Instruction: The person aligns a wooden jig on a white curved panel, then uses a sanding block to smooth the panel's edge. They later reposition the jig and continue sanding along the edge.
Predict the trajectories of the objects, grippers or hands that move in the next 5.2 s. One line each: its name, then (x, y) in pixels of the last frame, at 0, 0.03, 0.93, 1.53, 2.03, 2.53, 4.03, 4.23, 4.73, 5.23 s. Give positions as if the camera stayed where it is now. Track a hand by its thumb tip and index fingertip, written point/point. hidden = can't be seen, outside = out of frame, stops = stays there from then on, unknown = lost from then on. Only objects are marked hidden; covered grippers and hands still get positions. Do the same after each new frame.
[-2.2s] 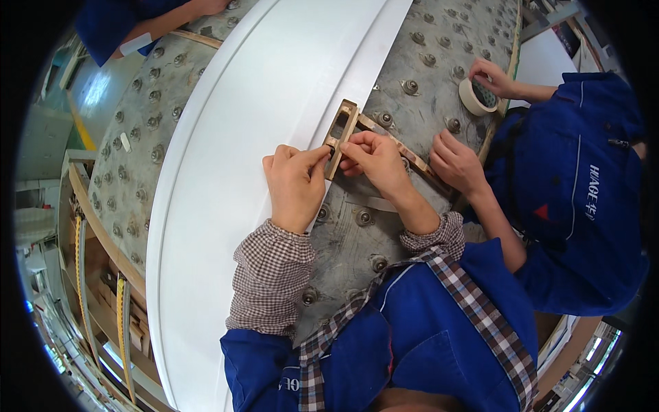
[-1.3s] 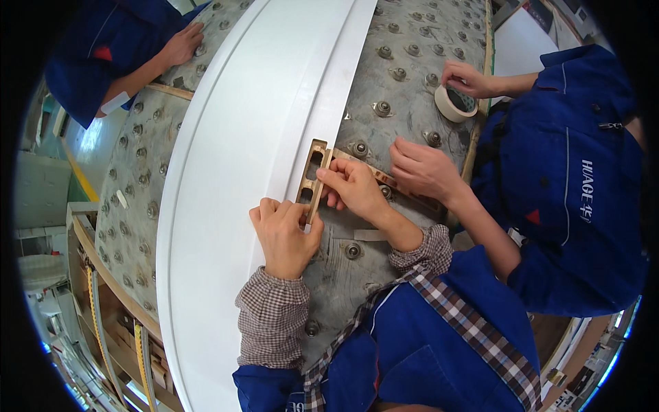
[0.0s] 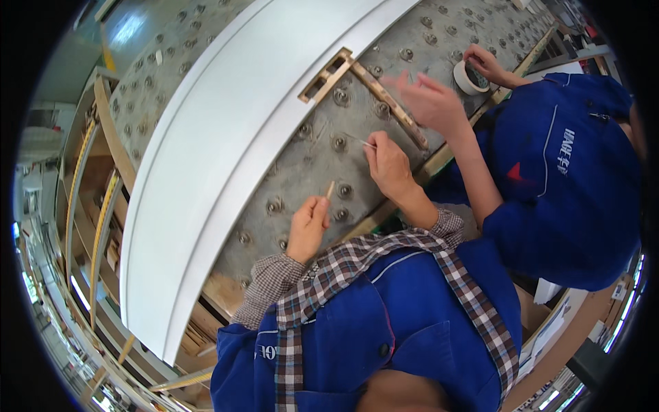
small wooden strip: (329, 193) (336, 201) (351, 207) (353, 209) (352, 210) (348, 208) (344, 213) (344, 214) stops
flat metal blade: (359, 140) (360, 145) (363, 200) (363, 203) (362, 204) (355, 203) (351, 205) (350, 205) (345, 204) (345, 208)
left hand: (324, 197)/(330, 203) (330, 206)/(337, 211) (350, 212)/(350, 222) (350, 215)/(350, 227) (351, 215)/(350, 227) (348, 212)/(347, 223) (348, 218)/(340, 228) stops
right hand: (365, 149)/(370, 145) (368, 155)/(373, 150) (372, 206)/(377, 205) (372, 210)/(378, 209) (369, 211)/(376, 210) (359, 208)/(368, 206) (364, 216)/(370, 212) (365, 218)/(369, 214) (358, 218)/(364, 212) (355, 219)/(362, 216)

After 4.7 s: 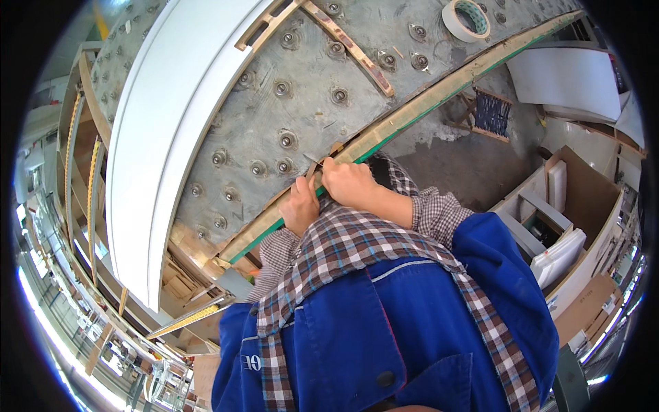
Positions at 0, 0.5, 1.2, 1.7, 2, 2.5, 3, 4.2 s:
small wooden strip: (311, 171) (310, 174) (305, 172) (309, 170) (317, 169) (308, 189) (299, 221) (279, 230)
flat metal blade: (314, 160) (315, 165) (316, 165) (307, 157) (320, 157) (335, 198) (307, 235) (267, 256)
left hand: (315, 178)/(305, 188) (315, 180)/(304, 190) (308, 176)/(302, 188) (310, 175)/(303, 184) (314, 177)/(322, 183) (315, 199)/(320, 201) (312, 224)/(296, 230) (286, 228)/(276, 236)
right hand: (329, 177)/(336, 171) (326, 179)/(335, 175) (325, 178)/(335, 173) (320, 170)/(330, 164) (329, 164)/(336, 160) (346, 205)/(348, 193) (312, 245)/(320, 240) (268, 265)/(292, 259)

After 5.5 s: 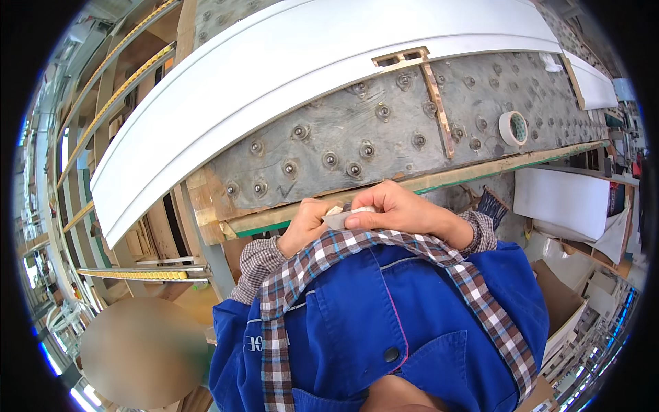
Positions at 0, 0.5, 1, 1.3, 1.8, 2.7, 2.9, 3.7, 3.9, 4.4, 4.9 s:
small wooden strip: (334, 211) (335, 212) (327, 239) (332, 205) (333, 210) (336, 216) (324, 251) (321, 184) (328, 192) (374, 187) (375, 188)
flat metal blade: (342, 218) (337, 220) (338, 215) (339, 212) (332, 218) (338, 221) (348, 206) (381, 159) (384, 167) (381, 170) (383, 172)
left hand: (338, 224)/(336, 220) (347, 226)/(340, 223) (338, 237)/(331, 239) (337, 211)/(339, 212) (342, 221)/(342, 219) (348, 230)/(341, 223) (338, 242)/(327, 242) (324, 191)/(335, 200) (329, 196)/(340, 208) (374, 194)/(382, 199) (375, 193)/(378, 204)
right hand: (348, 223)/(360, 230) (344, 223)/(356, 230) (377, 179)/(379, 195) (352, 213)/(358, 225) (346, 220)/(355, 231) (350, 221)/(357, 232) (378, 185)/(378, 199) (382, 171)/(377, 180) (389, 177)/(394, 178) (396, 174)/(393, 169) (395, 177)/(387, 167)

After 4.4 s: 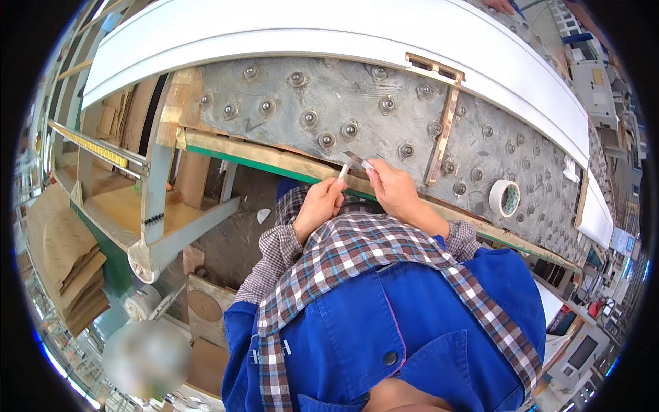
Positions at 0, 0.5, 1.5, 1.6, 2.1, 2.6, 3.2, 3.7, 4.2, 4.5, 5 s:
small wooden strip: (343, 173) (343, 175) (340, 181) (340, 182) (345, 185) (343, 187) (339, 189) (346, 192) (344, 185) stops
flat metal blade: (358, 160) (359, 163) (354, 169) (353, 171) (354, 168) (359, 178) stops
left hand: (339, 179)/(344, 190) (340, 179)/(338, 193) (338, 184)/(335, 201) (338, 185)/(335, 202) (341, 189)/(338, 206) (339, 189)/(337, 206) (340, 193)/(333, 204) (346, 195)/(335, 204) (339, 186)/(340, 207) stops
right hand: (371, 171)/(370, 165) (368, 174)/(366, 160) (367, 182)/(362, 167) (367, 182)/(361, 168) (368, 183)/(362, 167) (378, 192)/(368, 176) (373, 192)/(364, 174) (366, 193)/(359, 173) (373, 192)/(368, 178) stops

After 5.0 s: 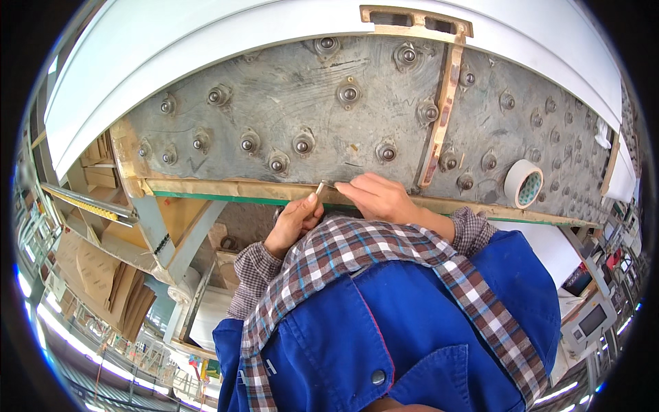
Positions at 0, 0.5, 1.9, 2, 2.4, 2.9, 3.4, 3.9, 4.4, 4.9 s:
small wooden strip: (319, 190) (319, 187) (314, 188) (315, 187) (316, 184) (317, 185) (319, 177) (315, 180) (315, 182) (316, 175)
left hand: (312, 192)/(316, 215) (310, 187)/(317, 213) (313, 194)/(312, 206) (314, 194)/(313, 206) (313, 192)/(313, 205) (314, 192)/(315, 202) (315, 184)/(315, 202) (313, 189)/(304, 194) (307, 183)/(310, 204) (307, 179)/(309, 201)
right hand: (355, 197)/(341, 184) (346, 191)/(330, 179) (343, 195)/(350, 187) (342, 195)/(349, 187) (341, 194)/(348, 189) (351, 195)/(352, 189) (348, 191)/(349, 182) (344, 194)/(348, 189) (336, 191)/(343, 187) (333, 188)/(346, 186)

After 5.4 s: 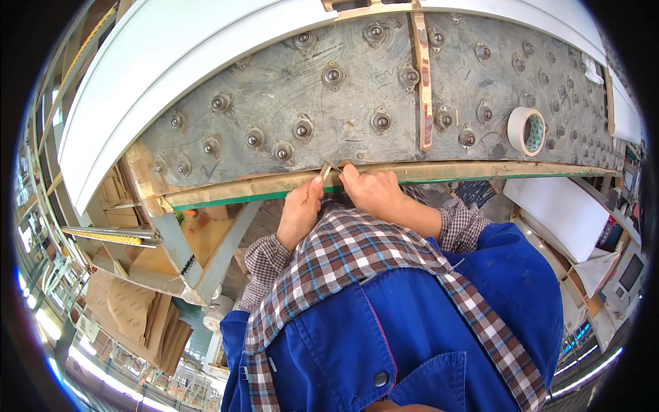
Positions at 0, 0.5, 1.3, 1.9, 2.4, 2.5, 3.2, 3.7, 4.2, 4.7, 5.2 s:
small wooden strip: (324, 172) (321, 170) (317, 165) (313, 164) (316, 165) (316, 165) (318, 166) (315, 162) (317, 163) (314, 160) (291, 184)
flat metal blade: (334, 167) (330, 166) (327, 162) (327, 163) (328, 162) (328, 162) (329, 161) (320, 155) (318, 152) (326, 154) (323, 122)
left hand: (316, 178)/(318, 199) (315, 174)/(313, 195) (308, 169)/(306, 190) (308, 170)/(302, 189) (309, 170)/(303, 182) (309, 171)/(305, 181) (312, 171)/(309, 181) (310, 169)/(304, 176) (314, 172)/(306, 178) (308, 167)/(301, 178) (297, 186)/(293, 197)
right hand: (341, 180)/(351, 176) (343, 180)/(346, 174) (347, 184)/(349, 178) (335, 176)/(346, 172) (334, 176)/(344, 170) (334, 175)/(344, 169) (339, 176)/(347, 173) (340, 174)/(343, 168) (336, 173)/(338, 166) (343, 176)/(346, 170) (335, 142)/(338, 120)

